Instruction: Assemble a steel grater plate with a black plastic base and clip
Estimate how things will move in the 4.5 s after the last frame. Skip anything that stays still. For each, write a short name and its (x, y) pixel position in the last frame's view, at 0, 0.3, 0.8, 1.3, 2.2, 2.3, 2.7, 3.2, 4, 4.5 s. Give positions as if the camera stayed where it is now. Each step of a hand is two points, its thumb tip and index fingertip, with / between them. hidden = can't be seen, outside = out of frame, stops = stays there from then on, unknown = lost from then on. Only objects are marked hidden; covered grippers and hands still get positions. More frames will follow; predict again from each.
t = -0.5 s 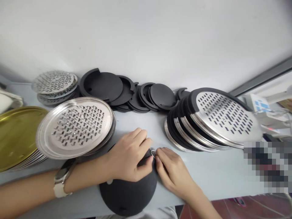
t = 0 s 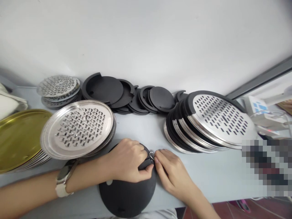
right hand: (156, 160)/(158, 168) (156, 161)/(159, 169) (157, 161)/(158, 168) (156, 161)/(162, 170) (156, 163)/(163, 172) (156, 163)/(164, 173) (156, 161)/(159, 169) (156, 162)/(162, 170) (156, 163)/(163, 172) (156, 160)/(158, 168)

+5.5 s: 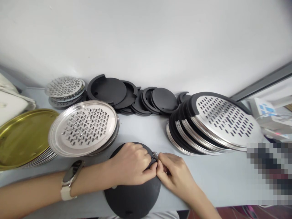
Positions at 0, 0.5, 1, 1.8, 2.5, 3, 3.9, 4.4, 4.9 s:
round black plastic base: (132, 182) (133, 182) (133, 182) (133, 182) (133, 182) (133, 178) (136, 172) (135, 176) (134, 175)
small metal wire clip: (156, 156) (156, 156) (156, 158) (156, 155) (155, 155) (153, 153) (157, 148) (157, 150) (155, 150)
left hand: (154, 163)/(145, 164) (153, 164)/(144, 165) (154, 164)/(145, 165) (154, 163)/(145, 164) (153, 162)/(145, 162) (152, 159)/(145, 161) (152, 156)/(148, 156) stops

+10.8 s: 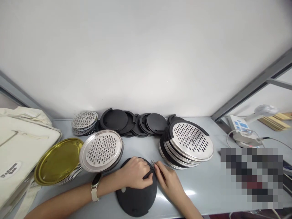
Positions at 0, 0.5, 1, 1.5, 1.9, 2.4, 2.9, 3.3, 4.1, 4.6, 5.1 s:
round black plastic base: (136, 187) (135, 191) (137, 179) (140, 173) stops
left hand: (150, 175)/(145, 174) (151, 187)/(146, 181) (136, 174)/(146, 169) (150, 168)/(149, 165) stops
right hand: (156, 167)/(156, 173) (156, 167)/(156, 175) (157, 166)/(156, 172) (159, 163)/(159, 170) (159, 163)/(159, 170) (158, 165)/(160, 173) (158, 166)/(162, 175) (158, 164)/(158, 169) stops

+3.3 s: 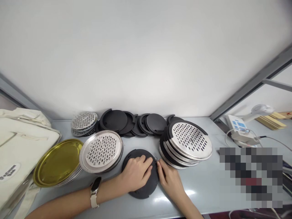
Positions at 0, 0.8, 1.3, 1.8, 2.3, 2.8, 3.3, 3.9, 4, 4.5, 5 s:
right hand: (158, 164)/(158, 169) (158, 164)/(157, 169) (158, 165)/(157, 170) (158, 165)/(159, 170) (159, 167)/(155, 163) (160, 167)/(155, 155) (159, 167)/(154, 155) (160, 166)/(153, 156) (159, 165)/(153, 157) (160, 165)/(156, 158) (160, 163)/(156, 162)

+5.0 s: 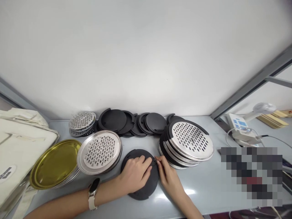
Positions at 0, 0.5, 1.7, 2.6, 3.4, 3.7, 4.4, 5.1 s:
right hand: (159, 163)/(155, 162) (158, 161)/(155, 162) (156, 166)/(155, 161) (157, 167)/(157, 171) (160, 166)/(156, 161) (160, 165)/(156, 162) (159, 165)/(156, 165) (159, 166)/(156, 166)

